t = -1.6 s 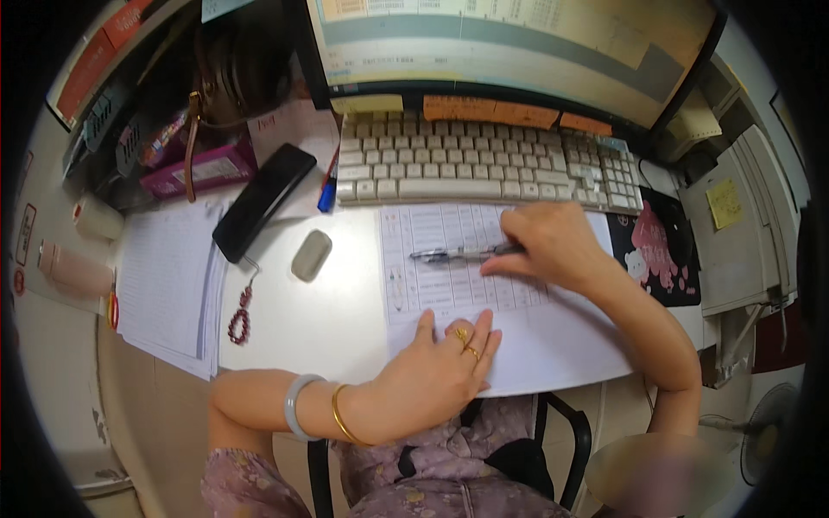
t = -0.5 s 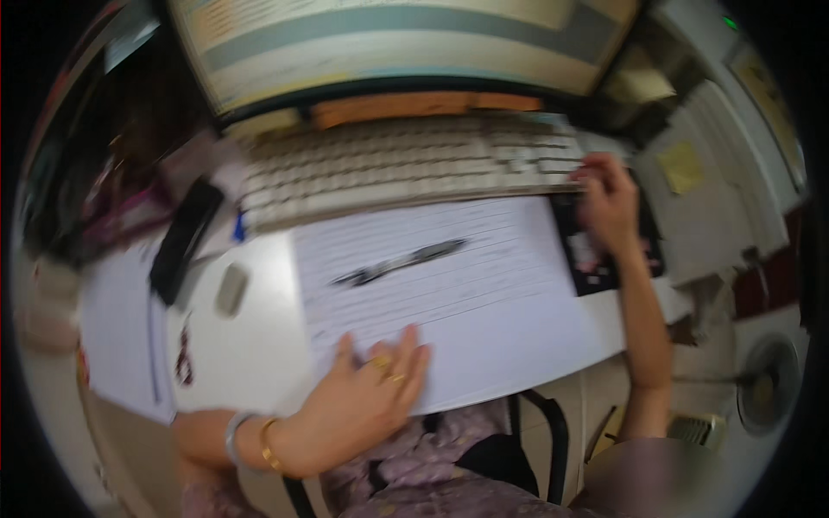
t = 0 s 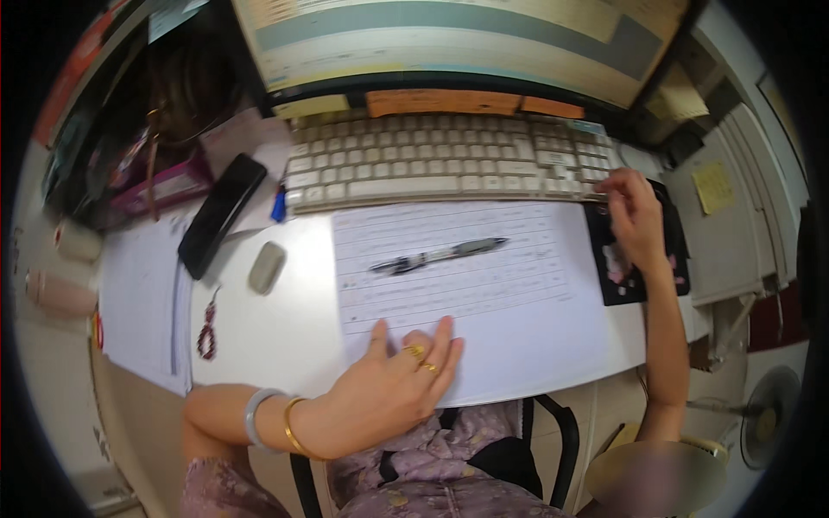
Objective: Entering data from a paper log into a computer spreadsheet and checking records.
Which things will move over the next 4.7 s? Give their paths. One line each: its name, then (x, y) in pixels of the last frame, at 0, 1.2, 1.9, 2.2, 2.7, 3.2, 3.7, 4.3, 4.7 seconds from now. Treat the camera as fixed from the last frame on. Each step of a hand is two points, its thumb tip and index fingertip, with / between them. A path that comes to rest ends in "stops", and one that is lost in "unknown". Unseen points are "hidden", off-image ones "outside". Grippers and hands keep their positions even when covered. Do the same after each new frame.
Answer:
left hand: (415, 405)/(442, 338) (418, 385)/(446, 342) (415, 408)/(444, 343) (414, 408)/(445, 343) (418, 408)/(445, 344) (421, 398)/(448, 342) (422, 407)/(449, 343) (405, 416)/(433, 345) (414, 409)/(443, 342)
right hand: (612, 195)/(604, 188) (605, 180)/(598, 166) (625, 179)/(618, 173) (634, 181)/(627, 180) (617, 191)/(612, 190) (598, 182)/(592, 175) (533, 156)/(528, 134) (613, 190)/(612, 182) (614, 191)/(609, 183)

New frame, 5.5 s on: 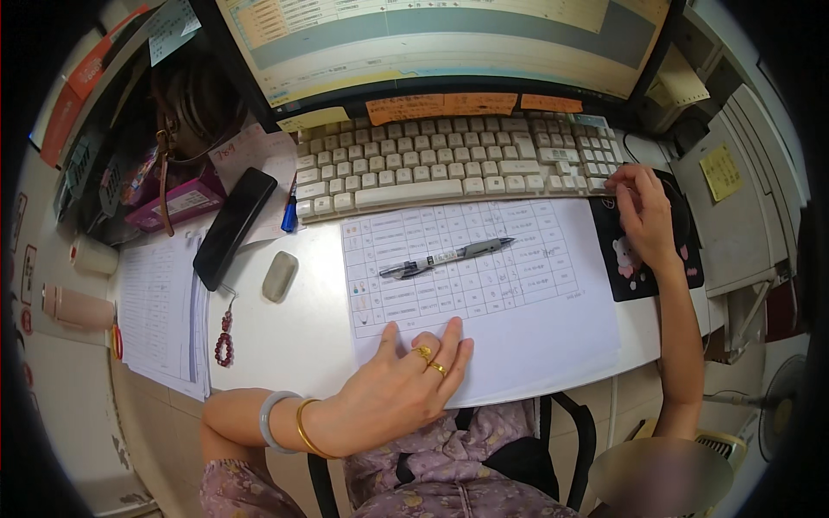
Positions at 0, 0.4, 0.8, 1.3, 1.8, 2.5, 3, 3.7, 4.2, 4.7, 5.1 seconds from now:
right hand: (620, 186)/(614, 178) (620, 189)/(616, 179) (620, 188)/(621, 163) (658, 211)/(662, 185) (660, 208)/(663, 185) (661, 206)/(664, 184) (660, 204)/(667, 176) (436, 194)/(408, 173) (429, 188)/(405, 172) (565, 168)/(551, 145) (613, 178)/(608, 162)

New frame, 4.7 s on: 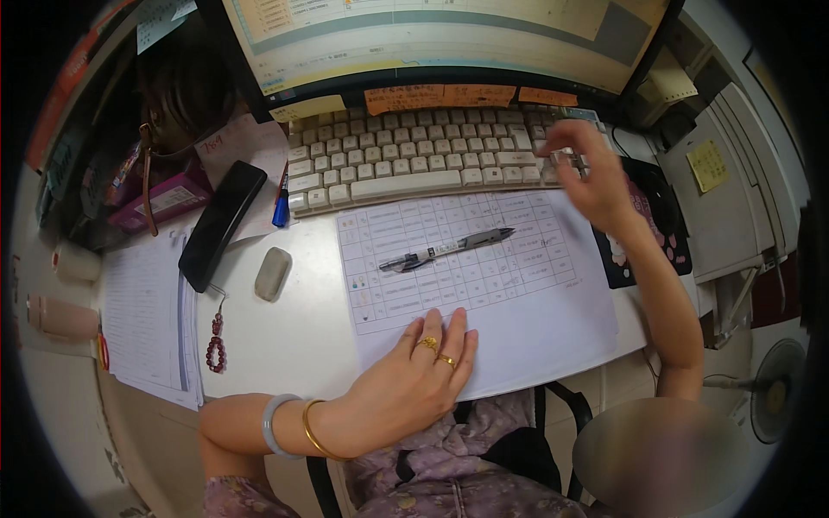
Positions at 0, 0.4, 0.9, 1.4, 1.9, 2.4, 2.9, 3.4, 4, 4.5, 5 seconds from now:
left hand: (440, 380)/(461, 334) (430, 406)/(453, 342) (430, 404)/(453, 337) (434, 404)/(457, 335) (456, 390)/(447, 328) (450, 378)/(459, 321) (447, 375)/(458, 321) (432, 421)/(429, 395) (286, 444)/(309, 464) (303, 377)/(315, 383) (322, 383)/(319, 386)
right hand: (558, 161)/(546, 139) (603, 171)/(599, 156) (584, 163)/(580, 141) (623, 155)/(631, 131) (638, 203)/(644, 179) (634, 193)/(642, 171) (633, 188)/(639, 168) (670, 209)/(680, 192) (552, 429)/(553, 432) (582, 357)/(590, 359) (638, 199)/(648, 171)

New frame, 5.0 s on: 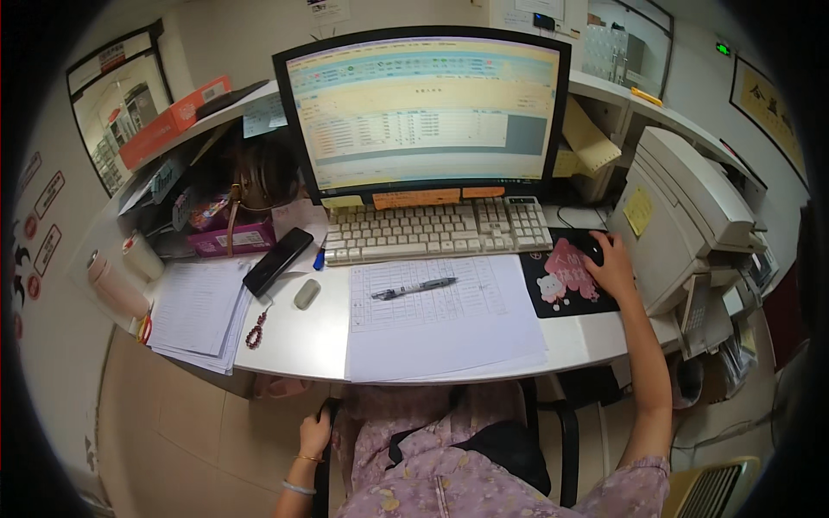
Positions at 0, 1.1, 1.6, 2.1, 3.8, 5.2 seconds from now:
left hand: (322, 406)/(319, 414) (324, 413)/(311, 417) (391, 281)/(387, 242) (389, 266)/(376, 242) (361, 273)/(344, 227) (360, 275)/(343, 228)
right hand: (585, 257)/(591, 231) (583, 253)/(586, 234) (585, 257)/(588, 236) (584, 255)/(588, 235) (586, 252)/(590, 234) (579, 238)/(582, 219)

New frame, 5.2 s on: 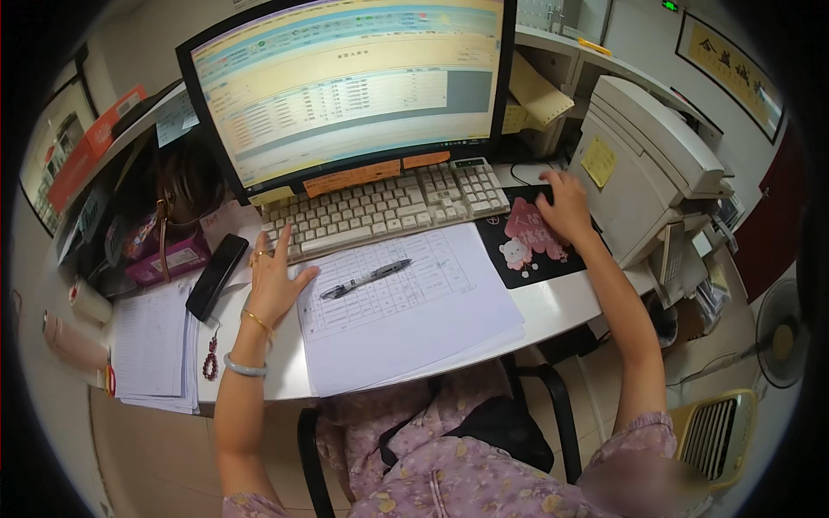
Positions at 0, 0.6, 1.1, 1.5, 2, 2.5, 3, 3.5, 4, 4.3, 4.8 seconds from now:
grey and clear pen: (367, 278) (367, 278) (367, 278) (367, 278) (367, 278) (367, 278) (367, 278) (367, 278) (366, 276) (397, 234) (353, 273)
black computer mouse: (552, 196) (556, 206) (556, 205) (555, 206) (554, 206) (555, 206) (554, 207) (554, 203) (563, 210) stops
right hand: (540, 196)/(541, 177) (547, 215)/(547, 194) (547, 213)/(547, 192) unknown

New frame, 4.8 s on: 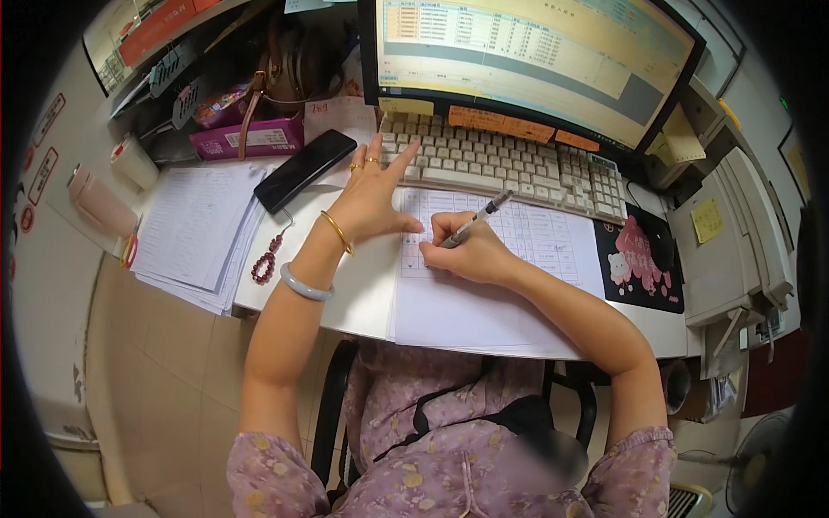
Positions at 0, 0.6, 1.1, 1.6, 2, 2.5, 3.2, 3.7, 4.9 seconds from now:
grey and clear pen: (473, 223) (502, 225) (515, 359) (515, 362) (513, 366) (508, 381) (574, 351) (577, 355) (541, 225)
paper log sheet with half-page table: (496, 275) (496, 275) (498, 279) (505, 276) (495, 275) (507, 290) (304, 294) (203, 216) (223, 223)
stack of printed log sheets: hidden hidden hidden (637, 300) (637, 300) (637, 300) (637, 300) (637, 300) (586, 314)
right hand: (417, 253)/(440, 257) (451, 215)/(451, 239) (491, 363)/(496, 316) (497, 333)/(509, 331) (494, 336)/(507, 330) (494, 357)/(495, 342) (559, 321)/(563, 314) (564, 323)/(567, 315) (556, 238)/(566, 235)

